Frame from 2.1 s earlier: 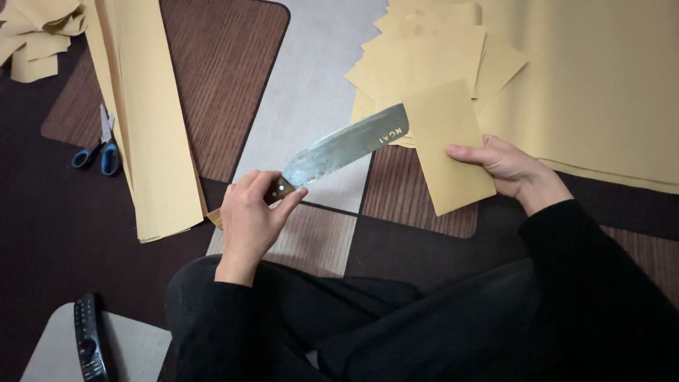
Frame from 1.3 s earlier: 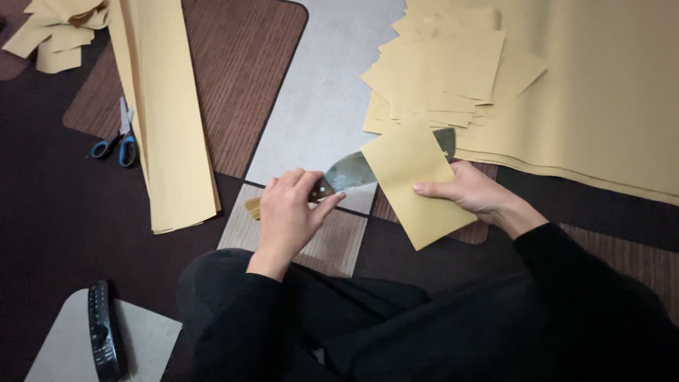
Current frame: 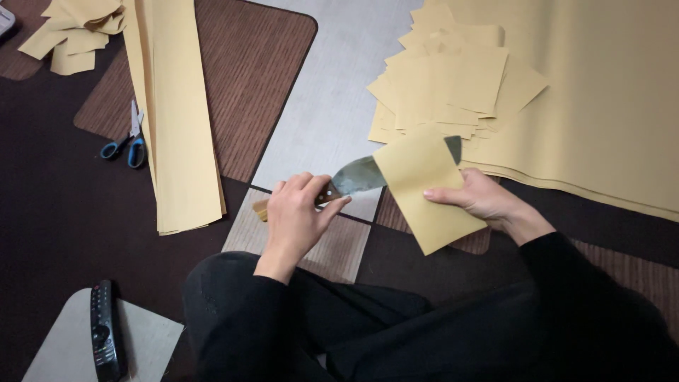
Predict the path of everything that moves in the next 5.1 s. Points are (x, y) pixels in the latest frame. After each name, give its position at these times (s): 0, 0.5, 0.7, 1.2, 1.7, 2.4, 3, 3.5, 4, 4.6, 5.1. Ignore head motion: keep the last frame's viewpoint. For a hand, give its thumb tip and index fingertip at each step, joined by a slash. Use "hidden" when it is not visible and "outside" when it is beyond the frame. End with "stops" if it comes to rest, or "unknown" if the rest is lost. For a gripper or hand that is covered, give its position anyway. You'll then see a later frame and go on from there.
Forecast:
knife with wooden handle: (359, 177) (349, 174) (343, 173) (358, 180) (343, 176) (357, 182) (362, 186) (358, 181) (357, 182) (361, 182) (351, 177)
small folded yellow paper: (429, 190) (434, 186) (442, 181) (415, 198) (437, 189) (416, 203) (421, 206) (419, 208) (428, 209) (419, 216) (432, 215)
left hand: (347, 202)/(331, 183) (339, 198)/(322, 179) (335, 196)/(318, 178) (348, 202)/(332, 183) (336, 198)/(320, 179) (350, 204)/(335, 185) (354, 208)/(341, 186) (347, 204)/(333, 183) (346, 205)/(334, 185) (352, 205)/(339, 184) (341, 201)/(327, 182)
right hand: (417, 195)/(424, 195) (425, 192)/(432, 191) (432, 187)/(439, 185) (409, 206)/(418, 208) (429, 191)/(437, 191) (418, 212)/(426, 213) (424, 212)/(433, 211) (422, 219)/(434, 220) (428, 217)/(439, 218) (420, 227)/(432, 226) (421, 226)/(434, 226)

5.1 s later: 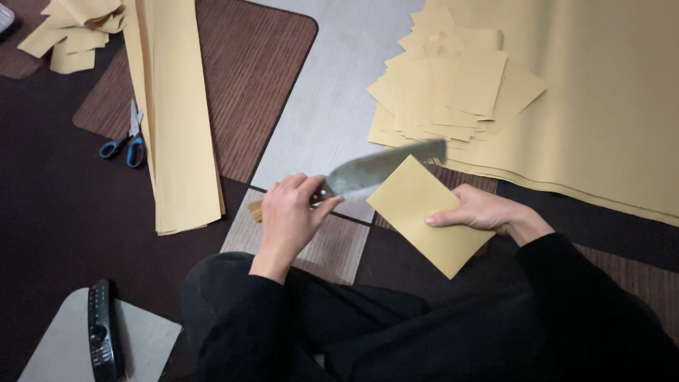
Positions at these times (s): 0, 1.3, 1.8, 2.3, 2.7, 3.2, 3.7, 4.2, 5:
knife with wooden handle: (350, 178) (291, 168) stops
small folded yellow paper: (430, 215) (440, 170) (424, 134) (455, 66) stops
long yellow paper strip: (182, 104) (182, 104) (182, 104) (182, 104) (182, 104) (176, 98) (177, 93) (282, 131) (357, 172)
left hand: (339, 202)/(326, 183) (393, 212)/(390, 212) (380, 195)/(376, 192) (375, 191)/(373, 184) (337, 154)/(327, 136) (227, 228)/(208, 190) (198, 194)/(197, 193) (380, 183)/(372, 191) (329, 161)/(343, 170)
right hand: (419, 227)/(432, 227) (413, 181)/(408, 191) (416, 182)/(418, 181) (498, 105)/(520, 111) (442, 132)/(468, 113) (411, 165)/(429, 138) (409, 167)/(406, 155) (381, 186)/(372, 171) (488, 171)/(482, 172)

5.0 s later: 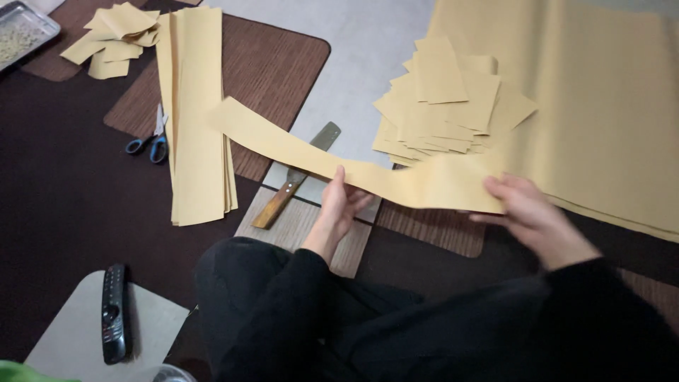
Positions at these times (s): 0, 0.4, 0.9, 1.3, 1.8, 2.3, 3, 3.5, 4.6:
long yellow paper strip: (366, 176) (380, 168) (308, 183) (356, 171) (380, 195) (381, 195) (380, 195) (379, 196) (402, 200)
left hand: (341, 164)/(353, 175) (287, 152)/(293, 151) (237, 117)/(239, 116) (386, 183)/(398, 155) (400, 228)/(400, 200) (404, 224)/(405, 199) (406, 224)/(407, 198) (405, 223)/(406, 198) (314, 146)/(319, 117)
right hand: (486, 178)/(482, 180) (532, 194)/(517, 198) (447, 188)/(451, 186) (448, 193)/(449, 192) (457, 195)/(456, 201) (450, 206)/(455, 210) (451, 207)/(455, 210) (451, 207)/(455, 211) (480, 194)/(477, 189)

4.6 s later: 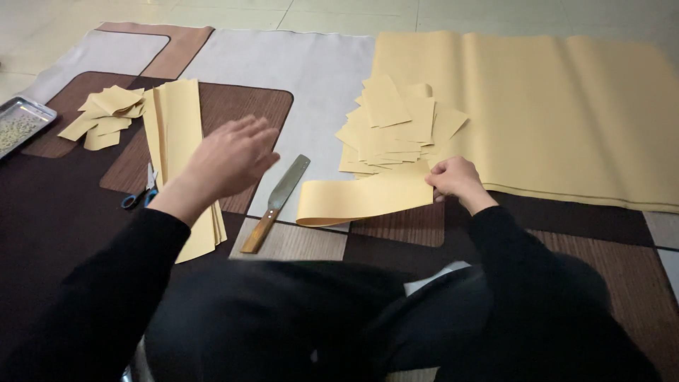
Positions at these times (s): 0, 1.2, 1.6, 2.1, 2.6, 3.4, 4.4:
long yellow paper strip: (366, 197) (380, 206) (384, 208) (387, 207) (397, 208) (395, 204) (393, 203)
left hand: (275, 159)/(276, 134) (327, 218)/(325, 195) (325, 217)/(323, 197) (324, 218)/(320, 197) (336, 220)/(330, 199) (337, 220)/(334, 200) (334, 243)/(334, 219)
right hand: (431, 182)/(430, 178) (446, 206)/(449, 208) (451, 206)/(455, 210) (455, 205)/(458, 207) (469, 206)/(470, 208) (340, 209)/(330, 199) (336, 211)/(326, 201)

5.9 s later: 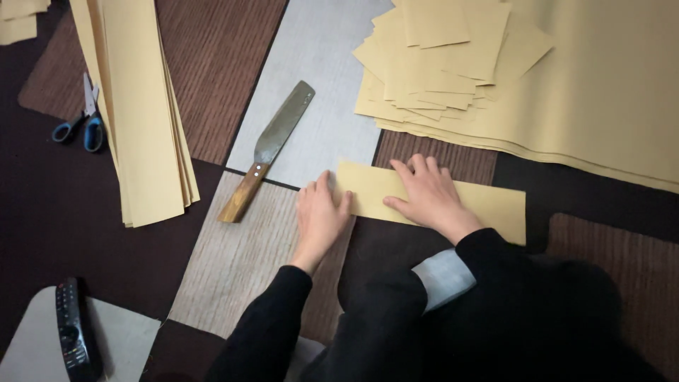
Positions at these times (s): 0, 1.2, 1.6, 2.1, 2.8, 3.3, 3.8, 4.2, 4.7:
knife with wooden handle: (268, 150) (267, 149) (278, 144) (328, 174) (337, 177) (383, 166) (377, 160) (351, 166) (370, 161)
long yellow paper strip: (433, 203) (445, 193) (460, 185) (476, 175) (475, 178) (457, 179) (453, 183) (461, 178) (450, 182)
left hand: (348, 195)/(327, 173) (267, 179)/(247, 160) (272, 186)/(245, 158) (311, 205)/(292, 187) (317, 208)/(300, 191) (365, 197)/(347, 177) (361, 191)/(344, 174) (336, 199)/(318, 180) (354, 192)/(336, 174)
right hand: (387, 202)/(395, 164) (434, 192)/(440, 195) (460, 177)/(457, 183) (480, 162)/(469, 165) (481, 163)/(472, 165) (456, 175)/(456, 178) (451, 176)/(453, 182) (461, 170)/(463, 174) (445, 175)/(448, 177)

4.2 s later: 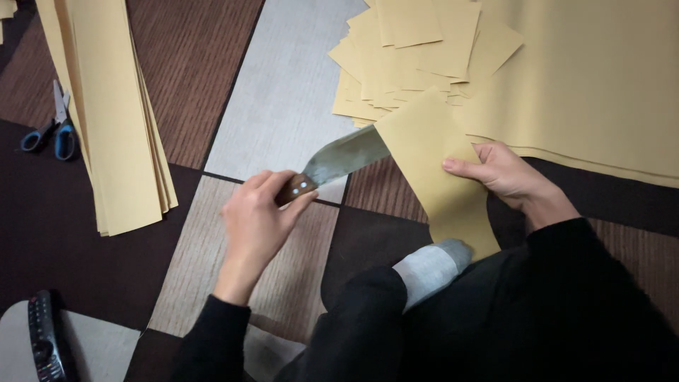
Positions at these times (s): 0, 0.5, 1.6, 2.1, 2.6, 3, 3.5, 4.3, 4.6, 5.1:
knife with wooden handle: (329, 164) (347, 158) (338, 164) (347, 166) (329, 165) (345, 167) (335, 163) (274, 150) (233, 172) (222, 173)
long yellow paper strip: (439, 173) (429, 176) (428, 179) (428, 180) (434, 179) (430, 185) (427, 189) (430, 192) (411, 185) (395, 154)
left hand: (315, 198)/(297, 179) (333, 190)/(314, 173) (323, 196)/(305, 175) (333, 196)/(316, 176) (313, 197)/(296, 176) (332, 198)/(316, 176) (321, 195)/(304, 174) (271, 187)/(250, 174) (236, 196)/(214, 194) (296, 171)/(273, 152)
right hand: (439, 165)/(442, 169) (423, 170)/(427, 172) (426, 181)/(432, 183) (423, 179)/(430, 182) (432, 181)/(438, 185) (426, 186)/(431, 189) (425, 189)/(430, 195) (419, 191)/(424, 190) (393, 164)/(405, 163) (376, 120)/(378, 126)

